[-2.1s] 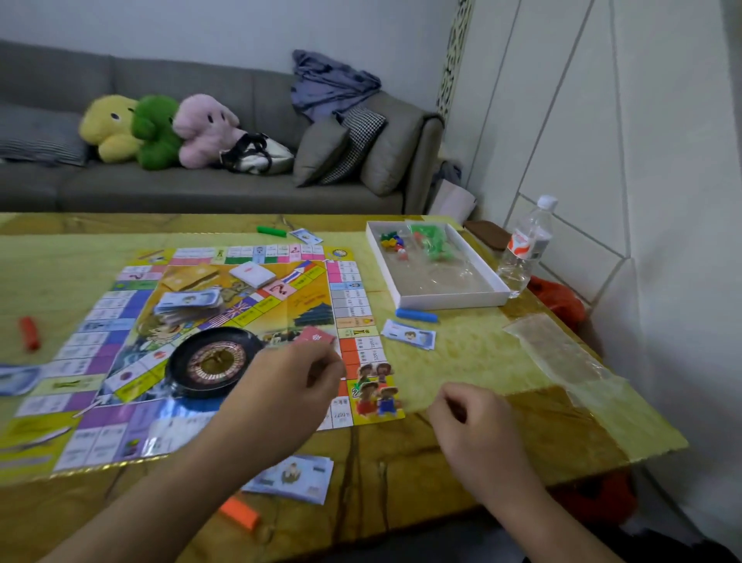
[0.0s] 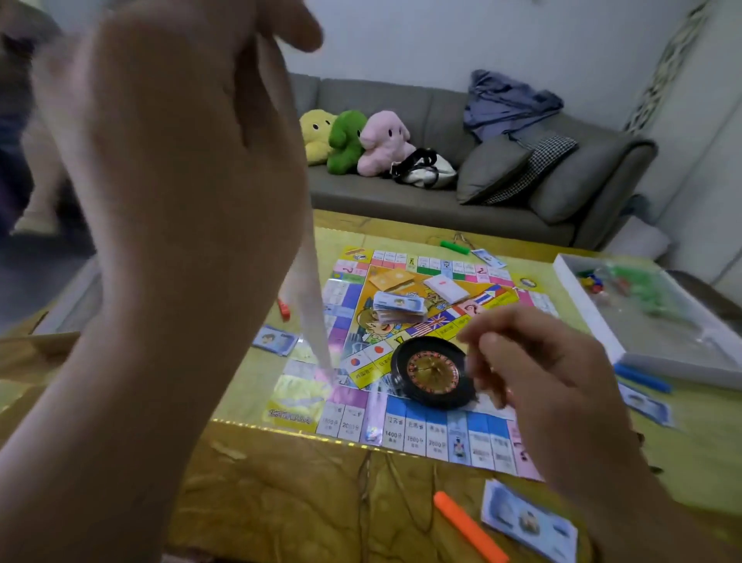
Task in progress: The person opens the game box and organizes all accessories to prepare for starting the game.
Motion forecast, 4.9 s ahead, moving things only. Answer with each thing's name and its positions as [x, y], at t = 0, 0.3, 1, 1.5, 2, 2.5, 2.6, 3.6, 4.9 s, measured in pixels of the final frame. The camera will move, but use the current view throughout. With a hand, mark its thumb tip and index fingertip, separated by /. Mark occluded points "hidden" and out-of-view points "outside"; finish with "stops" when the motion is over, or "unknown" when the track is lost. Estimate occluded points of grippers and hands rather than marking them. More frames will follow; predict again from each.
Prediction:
folded paper instruction sheet: hidden [650, 274] outside outside outside outside outside outside [681, 310]
right hand: [486, 337]/[467, 349] outside/[630, 239] outside outside outside outside outside outside [698, 325]/[694, 306]

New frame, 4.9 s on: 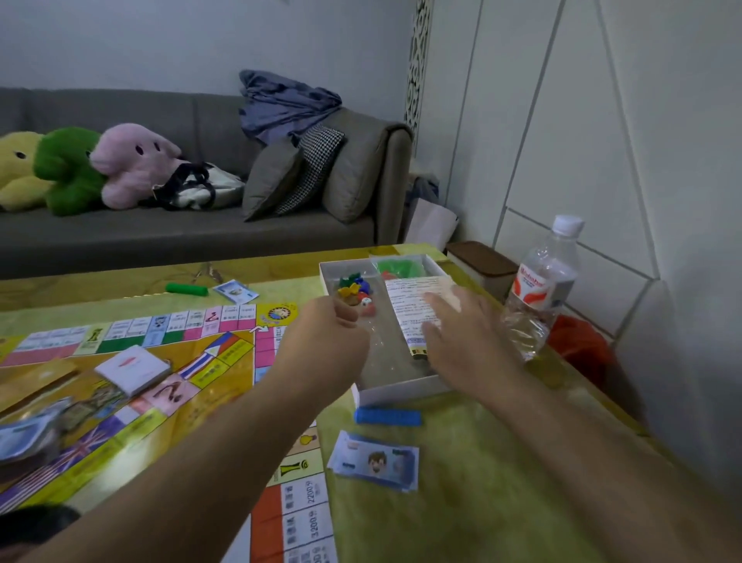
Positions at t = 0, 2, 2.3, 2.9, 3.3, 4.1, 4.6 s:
folded paper instruction sheet: [417, 309] [302, 389] hidden hidden hidden hidden hidden
yellow illustrated game box lid: hidden outside [343, 161] [429, 281] [428, 307] [413, 309] [415, 310]
left hand: [359, 330]/[359, 314] outside [164, 247]/[217, 258] [382, 348]/[385, 365] [371, 350]/[366, 365] [362, 352]/[360, 369] [345, 337]/[350, 348]
right hand: [431, 325]/[429, 300] [132, 434]/[113, 434] [429, 329]/[457, 295] [505, 328]/[507, 320] [493, 328]/[503, 319] [493, 329]/[497, 323] [486, 326]/[484, 333]

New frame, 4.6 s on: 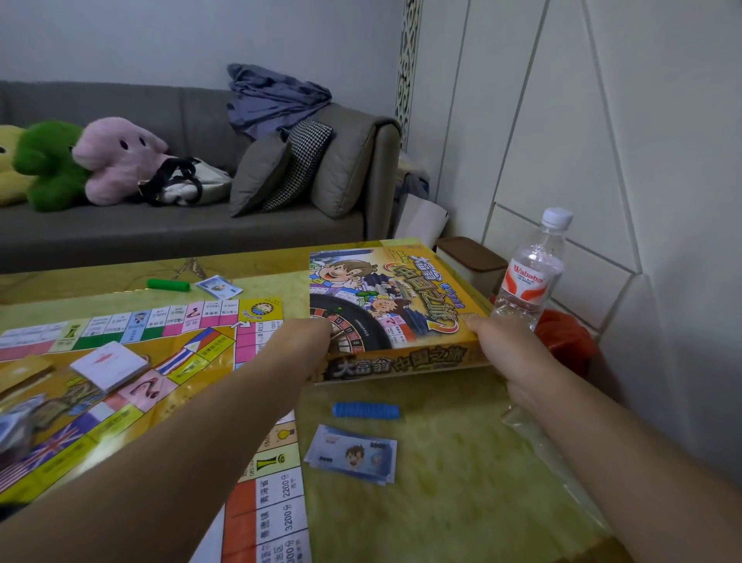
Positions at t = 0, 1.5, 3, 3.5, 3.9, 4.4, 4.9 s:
yellow illustrated game box lid: [392, 302] [157, 297] outside outside outside stops
left hand: [324, 330]/[329, 340] outside outside outside outside outside [5, 461]/[32, 445]
right hand: [467, 318]/[465, 326] [148, 344]/[144, 335] outside outside outside outside [37, 533]/outside

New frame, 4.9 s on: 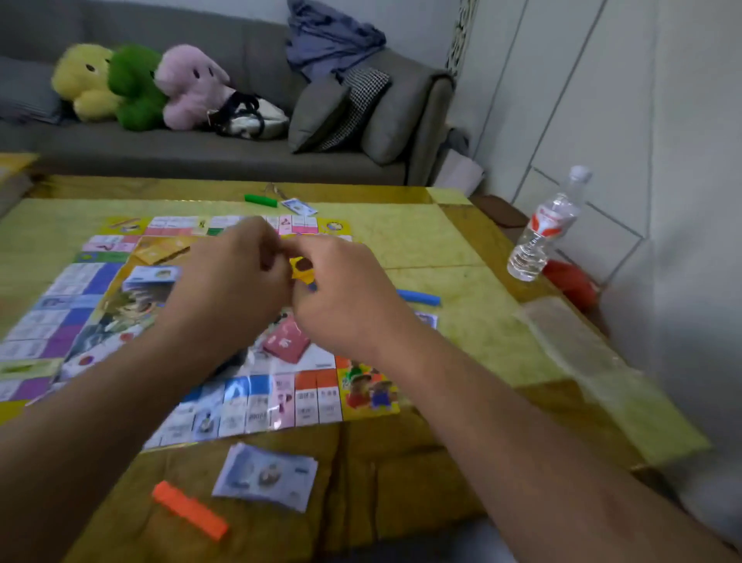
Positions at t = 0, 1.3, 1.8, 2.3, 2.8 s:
clear plastic bag: [574, 348] outside hidden hidden hidden
clear water bottle with red label: [548, 225] [548, 225] [548, 225] [548, 225] outside
left hand: [278, 252]/[284, 249] outside outside unknown
right hand: [303, 281]/[274, 257] outside outside [543, 219]/[599, 204] outside

